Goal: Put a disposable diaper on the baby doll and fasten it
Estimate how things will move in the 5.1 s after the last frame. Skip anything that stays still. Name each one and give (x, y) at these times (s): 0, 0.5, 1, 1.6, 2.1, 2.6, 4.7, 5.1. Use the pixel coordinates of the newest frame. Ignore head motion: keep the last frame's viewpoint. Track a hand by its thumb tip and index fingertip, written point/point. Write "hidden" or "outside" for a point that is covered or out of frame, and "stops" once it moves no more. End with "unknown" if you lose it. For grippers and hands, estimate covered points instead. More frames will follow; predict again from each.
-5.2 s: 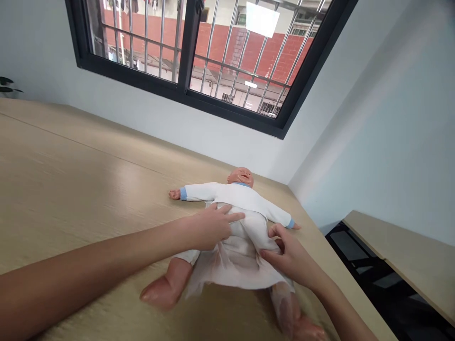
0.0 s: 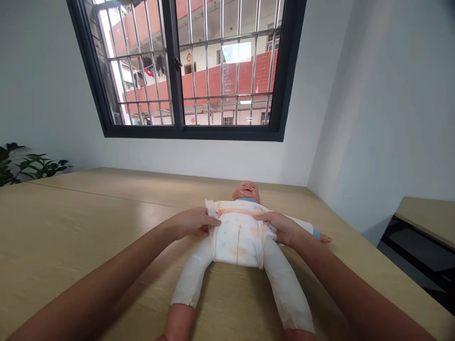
white printed disposable diaper: (239, 238) (238, 237) (244, 242) (248, 243) (252, 244) (250, 241) (236, 287) (249, 282)
left hand: (222, 225)/(218, 222) (228, 217)/(223, 222) (243, 220)/(242, 223) (243, 228)/(242, 226) (244, 220)/(257, 220) (238, 216)/(242, 210) (263, 254)/(272, 241) (266, 267)/(268, 233)
right hand: (253, 219)/(246, 219) (252, 220)/(246, 218) (270, 237)/(271, 233) (260, 244)/(288, 251) (272, 228)/(279, 233) (261, 222)/(265, 224) unknown

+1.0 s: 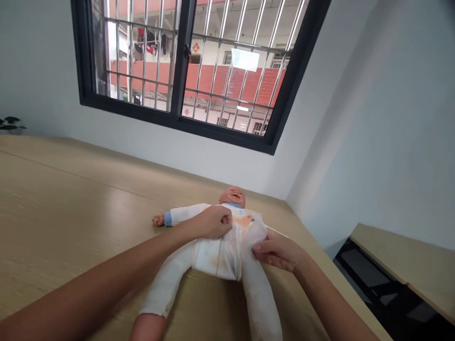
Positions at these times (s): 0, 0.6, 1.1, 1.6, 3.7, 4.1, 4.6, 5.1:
white printed disposable diaper: (226, 248) (229, 250) (232, 251) (230, 247) (213, 296) (226, 290) (223, 289) (221, 286)
left hand: (227, 226)/(226, 228) (226, 233)/(225, 231) (228, 225)/(240, 227) (223, 220)/(226, 215) (245, 263)/(254, 250) (246, 277)/(251, 242) (246, 278)/(249, 237) (241, 273)/(258, 264)
right hand: (253, 246)/(253, 242) (242, 252)/(268, 261) (255, 238)/(260, 243) (244, 229)/(246, 232) unknown

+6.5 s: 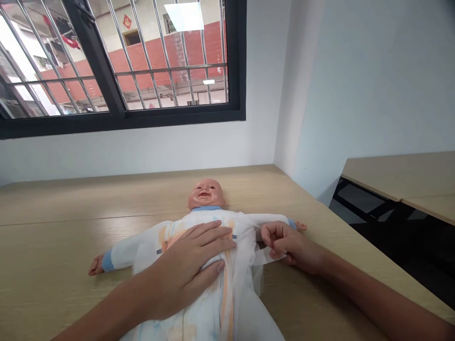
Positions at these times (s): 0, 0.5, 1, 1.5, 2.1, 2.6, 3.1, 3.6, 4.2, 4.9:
left hand: (219, 262)/(238, 246) (219, 263)/(239, 246) (231, 262)/(237, 243) (227, 244)/(225, 255) (225, 235)/(218, 251) (222, 238)/(220, 251) (225, 240)/(220, 255) (236, 247)/(253, 262) (249, 272)/(263, 276) (251, 282)/(243, 285)
right hand: (274, 254)/(272, 245) (255, 260)/(263, 264) (252, 251)/(259, 252) (256, 247)/(267, 255) (261, 264)/(257, 260) (262, 285)/(268, 274) (263, 271)/(270, 263) (266, 270)/(274, 268) (270, 269)/(276, 264) (272, 264)/(279, 258)

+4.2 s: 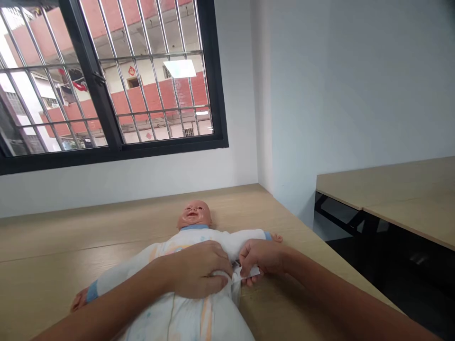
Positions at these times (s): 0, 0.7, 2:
white printed disposable diaper: (192, 305) (189, 304) (180, 315)
left hand: (224, 282)/(236, 285) (225, 291)/(218, 293) unknown
right hand: (243, 278)/(249, 273) (245, 273)/(252, 268) (227, 263)/(226, 260)

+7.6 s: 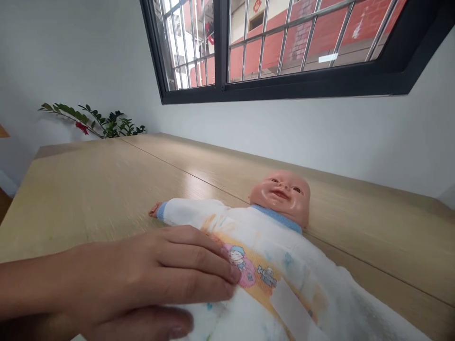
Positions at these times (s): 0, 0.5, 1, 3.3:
white printed disposable diaper: (238, 298) (225, 302) (225, 302) (237, 335)
baby doll in white outfit: (252, 260) (251, 260) (253, 260) (175, 309)
left hand: (193, 334)/(237, 296) (202, 207)/(207, 208) (180, 227)/(195, 214) unknown

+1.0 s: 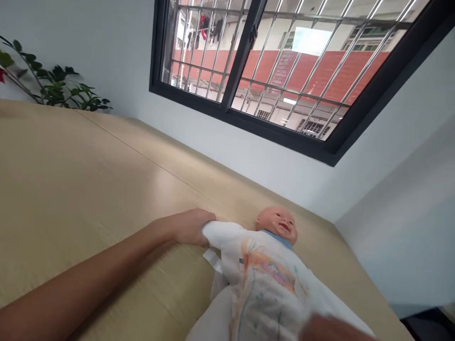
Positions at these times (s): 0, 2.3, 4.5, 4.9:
white printed disposable diaper: (263, 298) (274, 315) (255, 322) (256, 331)
baby doll in white outfit: (267, 270) (290, 305) stops
left hand: (205, 246)/(214, 233) outside (258, 336)/(267, 280) (258, 311)/(258, 265)
right hand: (262, 325)/(274, 335) (281, 252)/(284, 261) outside outside

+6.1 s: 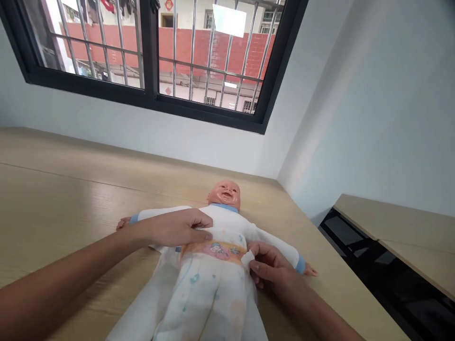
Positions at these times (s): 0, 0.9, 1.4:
white printed disposable diaper: (210, 289) (215, 282) (209, 279)
left hand: (212, 238)/(196, 238) (237, 232)/(226, 229) (237, 226)/(227, 225)
right hand: (249, 262)/(252, 265) (254, 270)/(264, 269) (252, 262)/(260, 272)

